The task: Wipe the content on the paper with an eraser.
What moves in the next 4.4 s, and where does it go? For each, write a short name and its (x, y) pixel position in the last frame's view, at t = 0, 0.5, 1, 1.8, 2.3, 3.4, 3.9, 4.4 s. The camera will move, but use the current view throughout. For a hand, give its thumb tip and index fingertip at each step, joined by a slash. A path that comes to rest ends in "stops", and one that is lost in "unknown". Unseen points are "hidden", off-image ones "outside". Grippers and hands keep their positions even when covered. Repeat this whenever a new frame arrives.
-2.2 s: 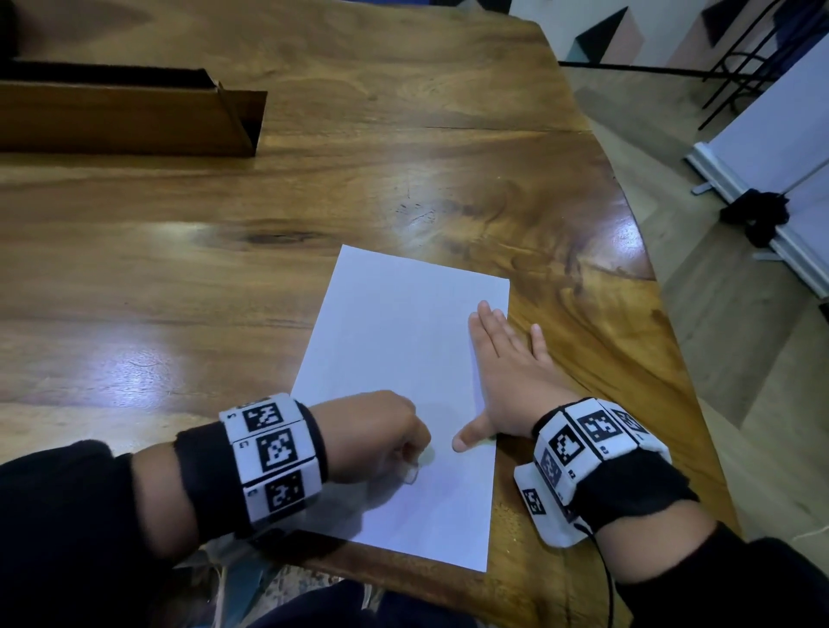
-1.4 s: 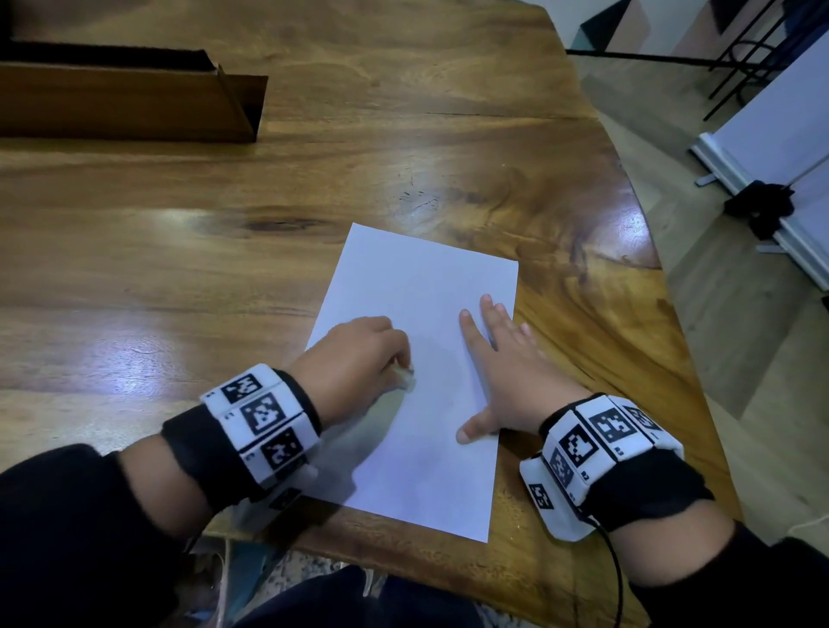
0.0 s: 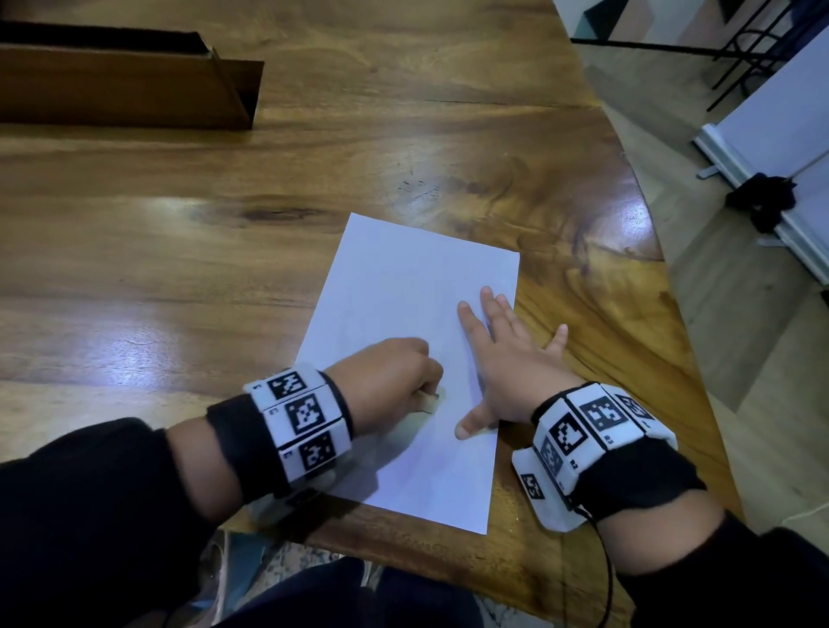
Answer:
small white eraser: (429, 403) (434, 442) (399, 463) (427, 353) (428, 340) (414, 390) (409, 366) (365, 363)
left hand: (438, 395)/(420, 400) (435, 430)/(429, 433) (388, 442)/(398, 437) (432, 353)/(425, 346) (438, 335)/(427, 329) (418, 384)/(411, 382) (412, 358)/(404, 362) (377, 362)/(373, 348)
right hand: (455, 441)/(464, 306) (454, 440)/(465, 303) (458, 441)/(465, 304) (457, 439)/(463, 304) (458, 440)/(464, 305) (438, 443)/(454, 304) stops

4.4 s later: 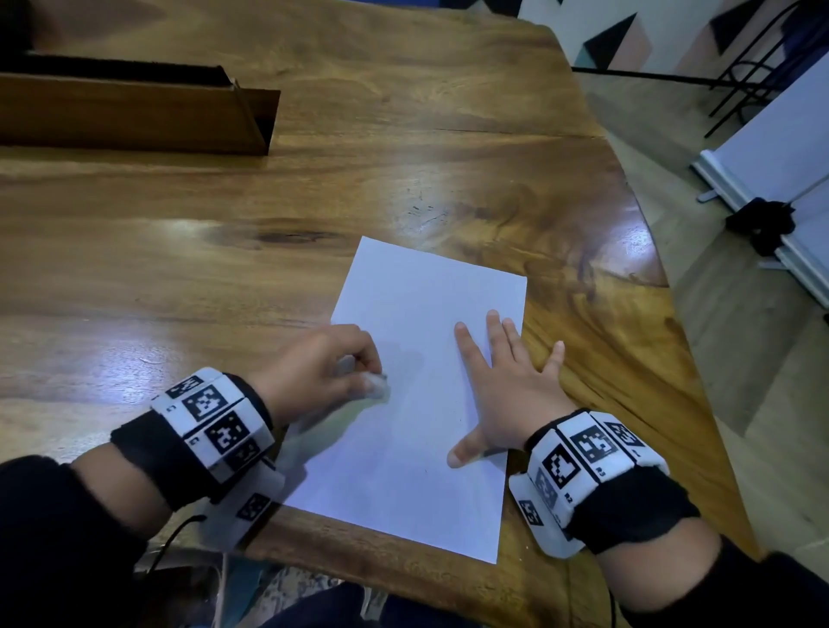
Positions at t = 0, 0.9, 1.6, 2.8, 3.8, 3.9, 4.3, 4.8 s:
small white eraser: (376, 386) (409, 380) (401, 395) (371, 497) (405, 410) (400, 432) (374, 451) (371, 431)
left hand: (389, 386)/(383, 370) (419, 371)/(405, 371) (404, 392)/(401, 385) (376, 487)/(374, 487) (410, 396)/(409, 404) (399, 418)/(397, 429) (382, 448)/(380, 443) (383, 423)/(379, 418)
right hand: (447, 467)/(462, 325) (434, 465)/(456, 327) (433, 465)/(456, 330) (434, 466)/(457, 331) (432, 465)/(458, 330) (432, 464)/(458, 329) (413, 452)/(417, 327) (412, 451)/(416, 326)

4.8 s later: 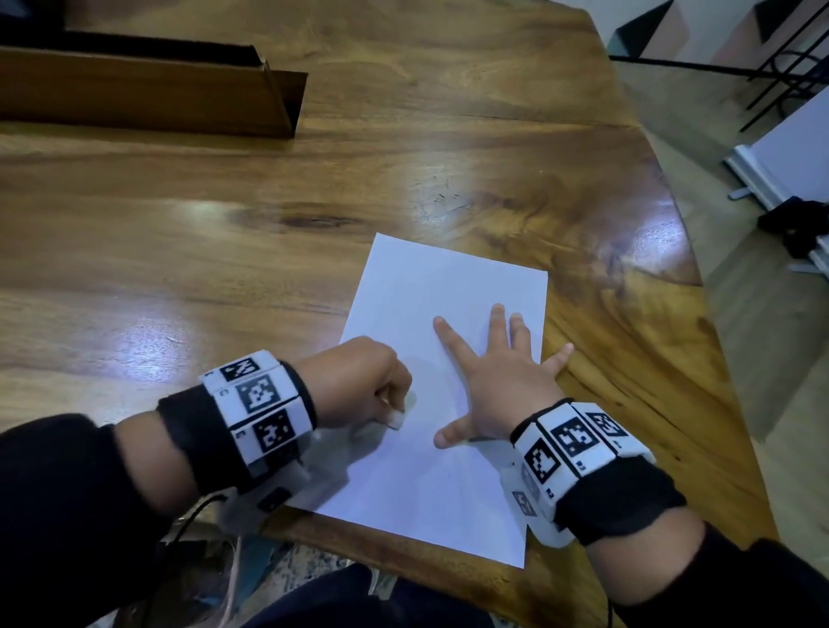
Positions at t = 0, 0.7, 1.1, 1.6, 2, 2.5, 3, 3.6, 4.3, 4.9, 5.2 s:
small white eraser: (392, 418) (406, 374) (398, 388) (401, 401) (402, 408) (382, 467) (383, 460) (378, 390) (379, 372) (360, 426) (390, 392)
left hand: (404, 412)/(401, 406) (420, 368)/(414, 360) (406, 385)/(405, 377) (401, 395)/(394, 402) (402, 398)/(393, 404) (390, 460)/(373, 464) (391, 453)/(376, 459) (386, 386)/(385, 377) (382, 366)/(374, 370) (371, 418)/(369, 413) (388, 383)/(387, 389)
right hand: (432, 440)/(439, 316) (431, 445)/(439, 319) (430, 445)/(439, 318) (426, 460)/(438, 316) (426, 459)/(438, 316) (427, 460)/(439, 317) (426, 457)/(438, 316) (402, 434)/(419, 313) stops

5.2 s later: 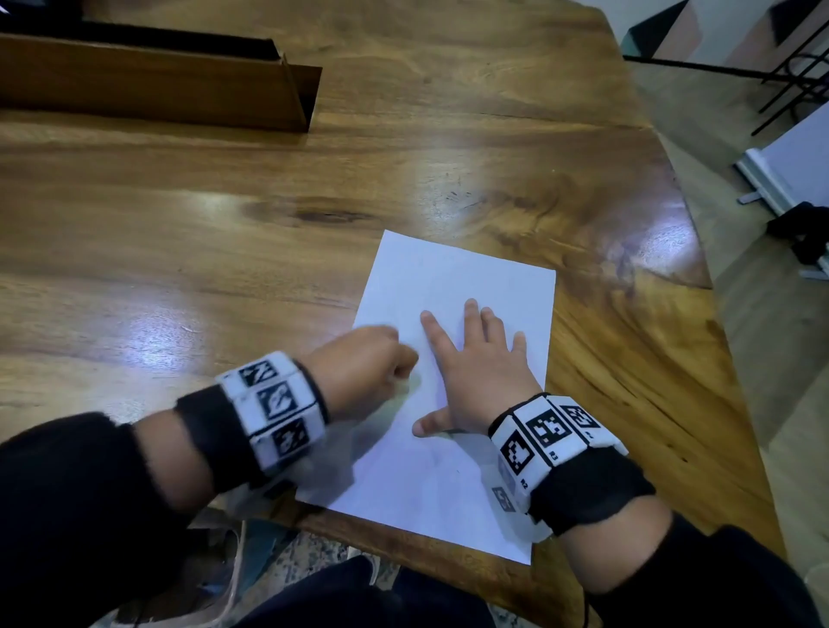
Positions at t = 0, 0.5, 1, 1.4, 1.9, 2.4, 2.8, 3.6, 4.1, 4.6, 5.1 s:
small white eraser: (400, 386) (388, 422) (383, 426) (378, 439) (375, 369) (350, 405) (349, 412) (382, 357) (362, 438) (361, 386) (381, 428)
left hand: (398, 377)/(397, 383) (396, 418)/(394, 416) (389, 417)/(388, 415) (392, 437)/(379, 436) (385, 366)/(374, 366) (363, 403)/(353, 401) (361, 413)/(352, 411) (387, 352)/(381, 351) (372, 435)/(349, 444) (376, 380)/(360, 386) (392, 420)/(377, 423)
right hand: (410, 427)/(428, 309) (411, 428)/(429, 308) (411, 428)/(427, 309) (410, 430)/(426, 311) (410, 431)/(405, 315) (411, 431)/(396, 319) stops

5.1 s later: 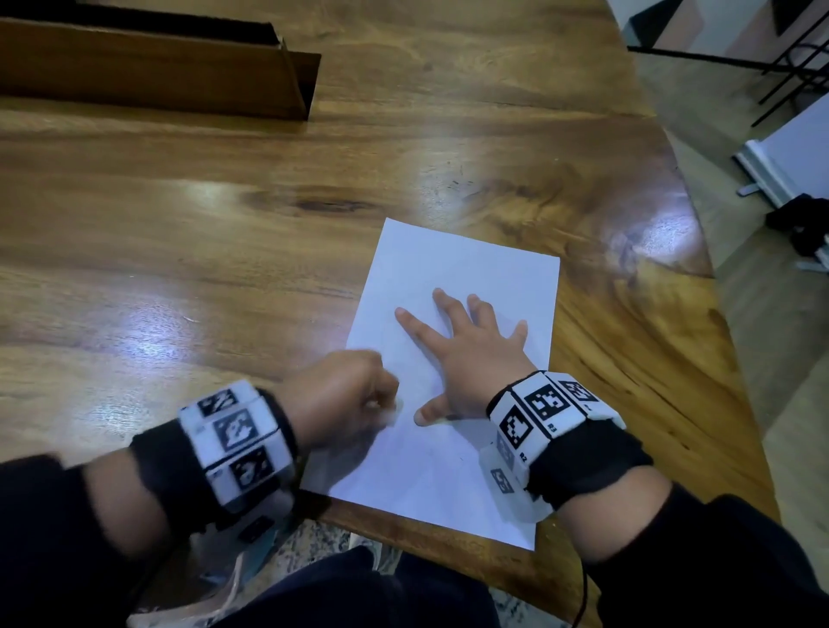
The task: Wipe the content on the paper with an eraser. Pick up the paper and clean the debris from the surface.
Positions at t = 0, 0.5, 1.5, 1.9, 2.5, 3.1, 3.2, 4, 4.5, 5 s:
white paper sheet: (444, 374) (444, 374) (437, 388) (439, 391) (472, 408) (466, 415) (465, 428) outside outside outside
small white eraser: (386, 416) (375, 470) (359, 357) (331, 316) (327, 319) (327, 319) (327, 319) (327, 319) hidden hidden
left hand: (396, 409)/(380, 412) (388, 470)/(375, 468) (358, 353)/(366, 347) (322, 309)/(339, 293) (333, 486)/(370, 433) (306, 440)/(338, 401) (296, 474)/(321, 413) outside outside outside
right hand: (415, 417)/(400, 308) (415, 417)/(402, 305) (440, 355)/(410, 313) (491, 313)/(520, 254) (584, 321)/(585, 316) (591, 313)/(599, 308) (607, 319)/(592, 305) (230, 505)/(210, 518) (146, 536)/(138, 545) (190, 557)/(173, 556)

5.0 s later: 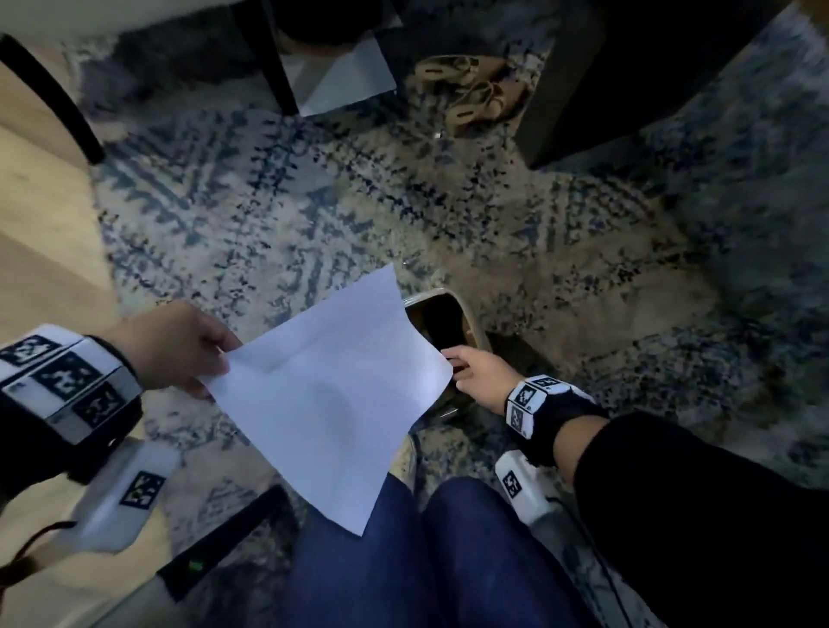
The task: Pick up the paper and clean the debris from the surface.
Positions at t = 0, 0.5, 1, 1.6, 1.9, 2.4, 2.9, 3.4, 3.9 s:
white paper sheet: (343, 388) (357, 390) (366, 391) (358, 395) (357, 411) (350, 402) (340, 413) (341, 406) hidden
left hand: (218, 362)/(242, 367) (241, 395)/(265, 399) (253, 405)/(275, 408) (251, 406)/(280, 406) (255, 406)/(293, 406) (248, 420)/(280, 405) (231, 425)/(273, 413) (240, 418)/(268, 404) unknown
right hand: (458, 381)/(440, 355) (288, 470)/(281, 398) (331, 434)/(326, 379) (406, 389)/(421, 363) (359, 387)/(367, 346) (388, 392)/(401, 365) (406, 404)/(426, 370) (410, 397)/(424, 355) (399, 390)/(408, 347)

